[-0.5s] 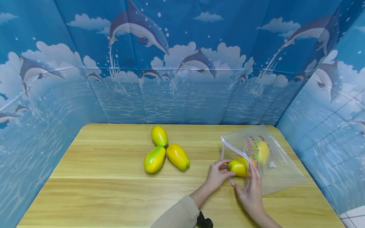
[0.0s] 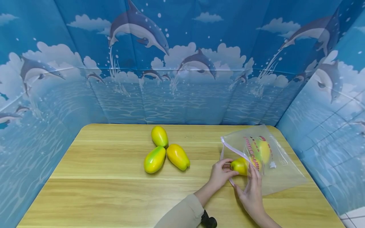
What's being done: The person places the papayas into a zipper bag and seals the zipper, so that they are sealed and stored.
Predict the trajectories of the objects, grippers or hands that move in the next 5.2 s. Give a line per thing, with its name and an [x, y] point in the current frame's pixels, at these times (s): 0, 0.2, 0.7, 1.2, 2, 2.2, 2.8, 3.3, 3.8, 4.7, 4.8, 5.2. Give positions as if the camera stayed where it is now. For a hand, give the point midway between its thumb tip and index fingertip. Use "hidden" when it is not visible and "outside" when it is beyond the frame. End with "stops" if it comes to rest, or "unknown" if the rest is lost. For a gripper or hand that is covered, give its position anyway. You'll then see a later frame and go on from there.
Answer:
yellow papaya: [244, 166] [246, 166] [247, 165] [245, 164] [240, 159] stops
left hand: [242, 166] [243, 167] [245, 166] [242, 166] [226, 166] [221, 165] [199, 161] [182, 160] [167, 161] [158, 165] stops

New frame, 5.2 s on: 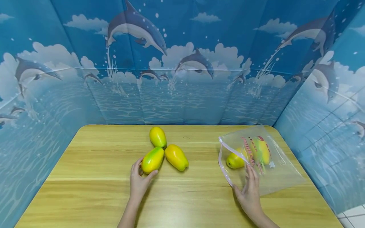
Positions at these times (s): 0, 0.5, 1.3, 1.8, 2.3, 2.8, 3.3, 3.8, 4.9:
yellow papaya with green stripe: [153, 160] [152, 161] [155, 154] [170, 155] [189, 160] [207, 169] [217, 171] [222, 173] [231, 169]
left hand: [156, 164] [155, 163] [157, 159] [171, 160] [190, 164] [208, 171] [219, 172] [224, 173] [233, 169]

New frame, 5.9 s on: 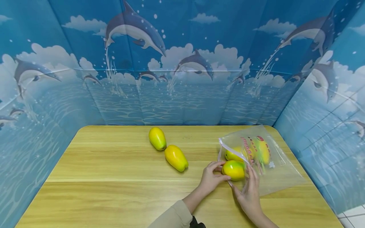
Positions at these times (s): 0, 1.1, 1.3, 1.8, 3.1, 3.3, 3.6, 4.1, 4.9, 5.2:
yellow papaya with green stripe: [237, 170] [242, 170] [244, 169] [246, 168] [251, 170] stops
left hand: [234, 169] [239, 168] [240, 168] [242, 168] [236, 167] [231, 167] [219, 163] [199, 160] [184, 159] [183, 159]

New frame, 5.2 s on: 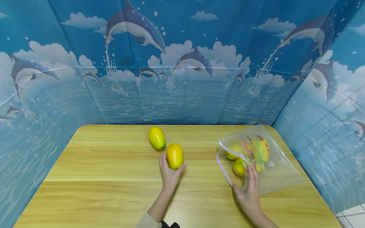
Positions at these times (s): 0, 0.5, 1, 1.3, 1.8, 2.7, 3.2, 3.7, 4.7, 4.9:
orange-yellow papaya: [175, 156] [175, 157] [175, 156] [179, 156] [197, 160] [220, 170] [224, 170] [228, 170] [234, 169] [235, 168]
left hand: [182, 157] [179, 160] [178, 160] [181, 160] [198, 163] [220, 171] [224, 170] [227, 170] [232, 168] [233, 168]

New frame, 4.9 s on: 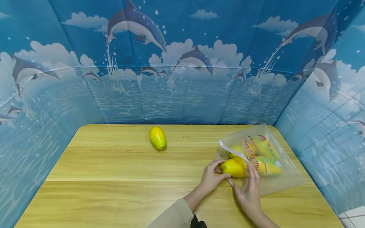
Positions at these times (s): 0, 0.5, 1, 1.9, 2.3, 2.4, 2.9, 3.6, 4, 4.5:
orange-yellow papaya: [236, 168] [239, 168] [242, 167] [244, 165] stops
left hand: [234, 168] [236, 168] [239, 168] [242, 166] [242, 165] [242, 165] [241, 166] [226, 160] [210, 153] [186, 144]

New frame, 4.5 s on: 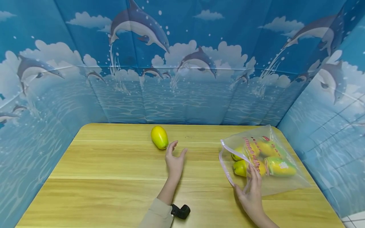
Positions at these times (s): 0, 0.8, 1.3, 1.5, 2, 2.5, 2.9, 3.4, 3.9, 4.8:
yellow papaya with green tip: [160, 137] [160, 137] [160, 137] [160, 137] [161, 137] [162, 136] [169, 136] [190, 143] [205, 153] [227, 172]
left hand: [189, 145] [170, 141] [168, 140] [167, 139] [166, 139] [166, 139] [172, 139] [190, 145] [204, 154] [224, 170]

